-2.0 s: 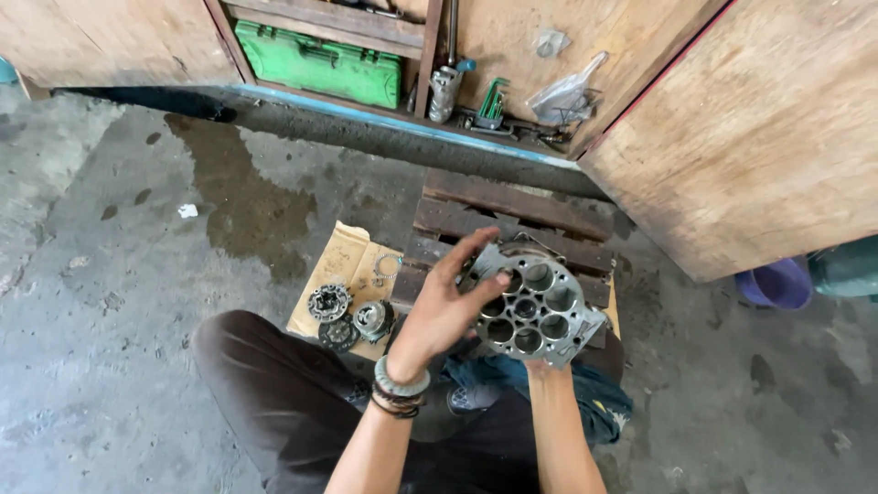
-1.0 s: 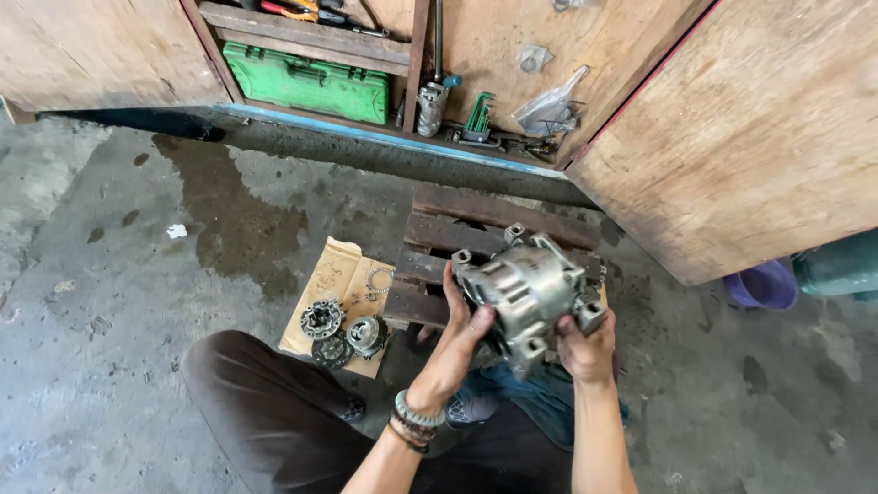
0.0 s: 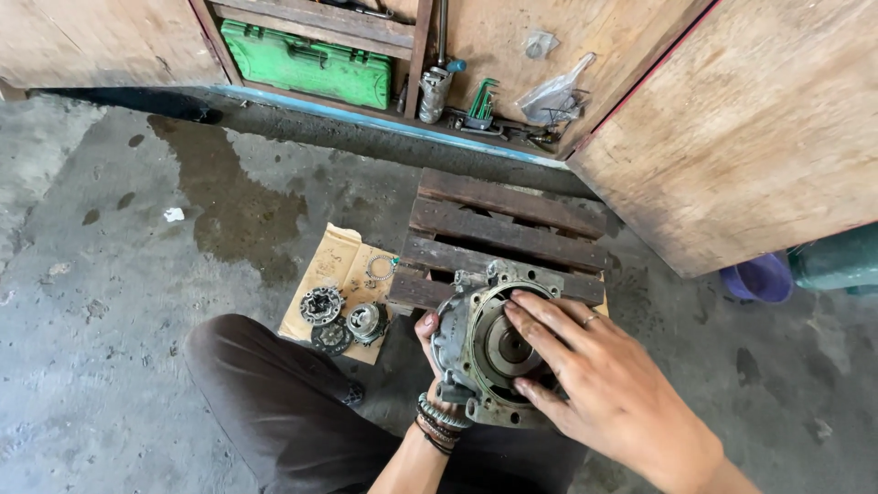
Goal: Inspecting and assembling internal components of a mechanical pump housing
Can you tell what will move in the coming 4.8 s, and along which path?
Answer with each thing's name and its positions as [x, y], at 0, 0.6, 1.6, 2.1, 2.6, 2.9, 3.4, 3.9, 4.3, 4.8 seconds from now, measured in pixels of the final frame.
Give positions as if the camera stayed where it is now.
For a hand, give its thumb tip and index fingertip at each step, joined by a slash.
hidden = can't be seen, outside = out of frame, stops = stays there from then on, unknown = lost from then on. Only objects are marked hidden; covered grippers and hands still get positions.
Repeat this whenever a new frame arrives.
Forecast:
gray metal pump housing: [491, 343] [491, 337] [483, 330] [490, 339] [484, 324] [491, 309] [519, 277] [518, 272] [515, 269] [510, 267]
round swash plate with pistons: [510, 340] [514, 340] [511, 334] [521, 346] [510, 326] [526, 307] [559, 265] [544, 263] [527, 263] [516, 260]
left hand: [434, 315]/[471, 278] [437, 310]/[472, 280] [429, 304]/[465, 282] [428, 298]/[463, 282] [431, 296]/[465, 284] [435, 274]/[468, 268] [488, 227]/[498, 244] [481, 230]/[485, 259] [484, 233]/[464, 272] [481, 240]/[464, 263]
right hand: [526, 381]/[512, 308] [525, 377]/[511, 284] [518, 359]/[493, 279] [525, 348]/[510, 305] [519, 364]/[488, 276] [540, 341]/[511, 270] [564, 298]/[549, 224] [552, 291]/[538, 221] [531, 293]/[519, 221] [524, 286]/[504, 211]

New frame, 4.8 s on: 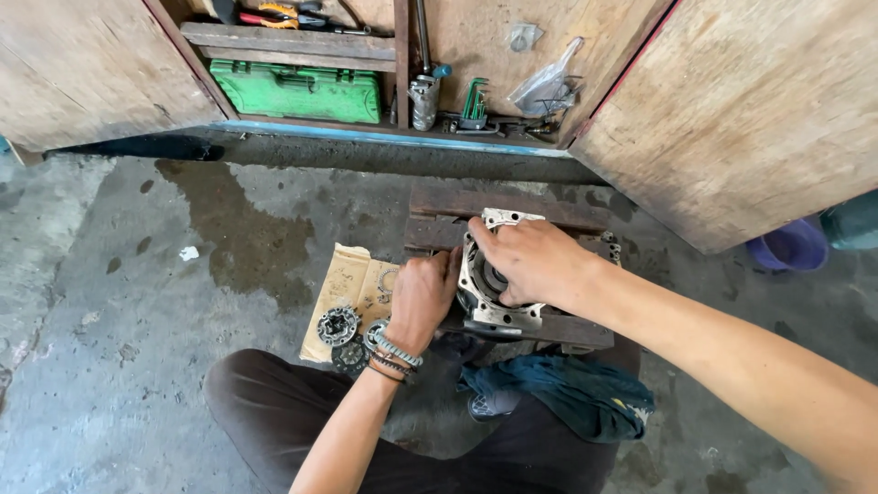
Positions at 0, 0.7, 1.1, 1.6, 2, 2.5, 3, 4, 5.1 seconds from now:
round swash plate with pistons: [498, 272] [505, 271] [504, 265] [508, 265] [502, 267] [505, 265] [504, 267] [508, 256] [518, 239]
left hand: [460, 255]/[448, 279] [470, 276]/[467, 268] [486, 277]/[470, 284] [498, 284]/[484, 232] [502, 251]/[484, 235] [504, 227]/[491, 231] [511, 228]/[492, 231] [507, 215]/[488, 230] [507, 189]/[498, 213]
right hand: [510, 298]/[481, 224] [554, 276]/[549, 275] [530, 283]/[544, 298] [532, 280]/[540, 283] [538, 278]/[539, 281] [542, 273]/[540, 290] [543, 264]/[546, 277] [539, 250]/[545, 267] [533, 219]/[558, 205]

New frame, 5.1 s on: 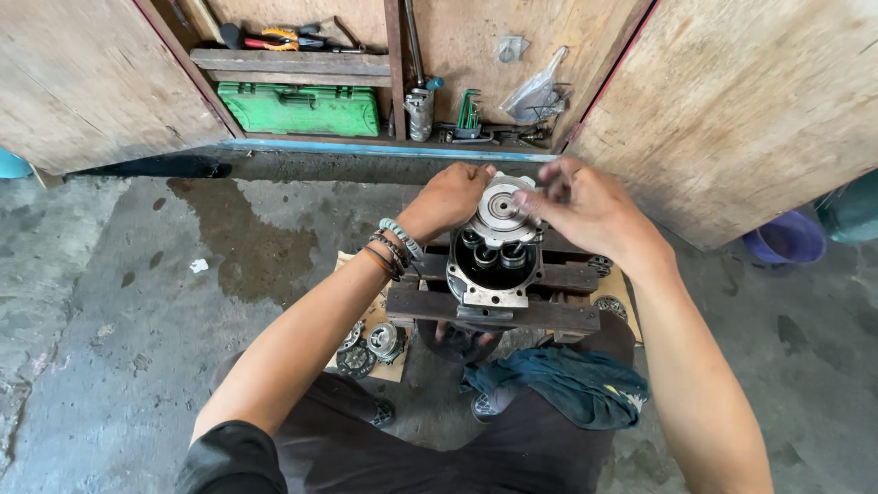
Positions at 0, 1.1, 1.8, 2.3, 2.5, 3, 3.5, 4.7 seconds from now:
round swash plate with pistons: [503, 217] [504, 221] [503, 234] [501, 228] [502, 230] [501, 236] stops
left hand: [491, 170]/[485, 196] [469, 245]/[476, 201] [465, 234]/[475, 227] [457, 226]/[473, 224] [456, 233]/[474, 227] [457, 241]/[474, 221] [461, 248]/[475, 241] [525, 281]/[468, 213]
right hand: [512, 192]/[539, 181] [513, 263]/[489, 172] [525, 272]/[486, 201] [523, 268]/[487, 202] [526, 267]/[482, 204] [537, 263]/[477, 211] [536, 265]/[474, 216] [534, 270]/[469, 210]

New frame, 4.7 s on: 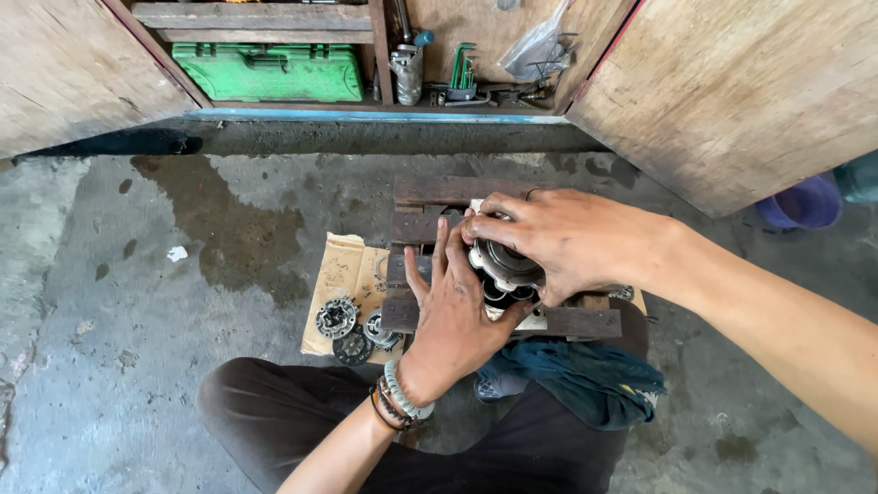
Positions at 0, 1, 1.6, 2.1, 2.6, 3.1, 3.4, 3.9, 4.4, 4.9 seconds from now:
round swash plate with pistons: [508, 259] [507, 262] [507, 266] [510, 269] [551, 249] [618, 238] [639, 238] [631, 243] [617, 247] [609, 242]
dark teal rag: [579, 380] [579, 380] [579, 380] [579, 380] [579, 380] [585, 384] [580, 397] [377, 308] [409, 285] [409, 285]
left hand: [539, 309]/[470, 228] [493, 313]/[469, 228] [446, 314]/[437, 297] [449, 325]/[443, 314] [560, 452]/[561, 436] [604, 403]/[609, 369] [596, 419]/[588, 411] [519, 224]/[501, 191] [547, 347]/[554, 255] [521, 328]/[468, 342]
right hand: [548, 295]/[471, 223] [546, 303]/[470, 225] [555, 295]/[474, 234] [567, 295]/[470, 244] [603, 285]/[520, 210] [648, 289]/[596, 194] [659, 296]/[615, 196] [649, 301]/[616, 202] [638, 297]/[608, 207] [629, 292]/[595, 199]

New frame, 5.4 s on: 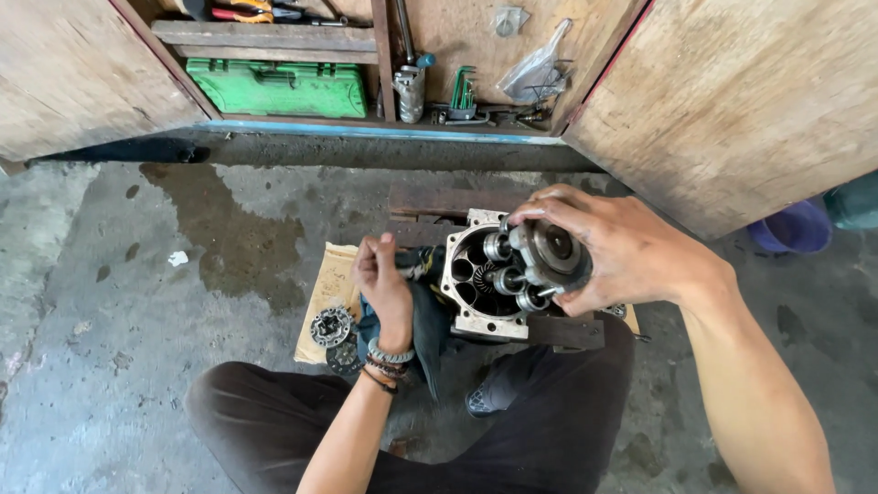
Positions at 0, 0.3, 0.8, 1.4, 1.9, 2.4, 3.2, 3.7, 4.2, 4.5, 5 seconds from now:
round swash plate with pistons: [542, 257] [516, 262] [502, 267] [495, 270] [493, 271] [494, 274] [494, 271] [493, 271] [493, 273] [490, 271] [500, 267]
dark teal rag: [417, 313] [417, 313] [411, 306] [409, 303] [409, 305] [409, 305] [409, 306] [409, 306] [407, 306] [407, 308] [401, 280]
left hand: [385, 242]/[390, 262] [409, 245]/[400, 246] [434, 253]/[426, 234] [435, 248]/[429, 236] [433, 245]/[427, 236] [433, 245]/[428, 236] [432, 245]/[426, 236] [434, 245]/[427, 237] [434, 248]/[427, 238] [439, 252]/[430, 239] [446, 262]/[420, 225]
right hand: [574, 305]/[517, 221] [546, 305]/[482, 220] [533, 305]/[471, 233] [531, 310]/[462, 255] [524, 313]/[467, 254] [522, 316]/[468, 258] [523, 305]/[481, 268] [505, 301]/[474, 261] [498, 300]/[486, 250] [496, 300]/[488, 253] [560, 278]/[559, 239]

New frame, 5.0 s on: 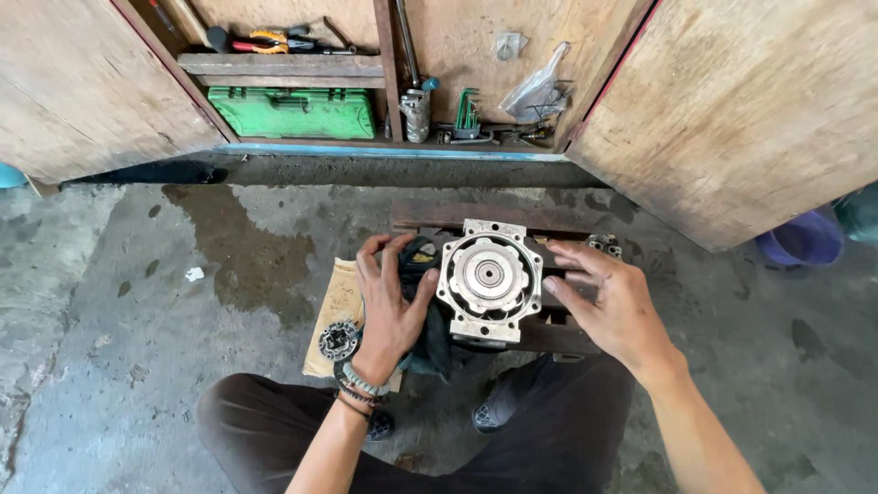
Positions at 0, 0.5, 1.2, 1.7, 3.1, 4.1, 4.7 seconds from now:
left hand: [437, 271]/[412, 237] [469, 325]/[456, 275] [495, 346]/[453, 278] [494, 342]/[455, 278] [486, 339]/[469, 303] [485, 350]/[468, 312] [485, 362]/[445, 260]
right hand: [546, 284]/[544, 246] [522, 313]/[535, 274] [500, 356]/[534, 270] [506, 349]/[533, 271] [534, 297]/[521, 264] [521, 303]/[511, 258] [520, 319]/[492, 260]

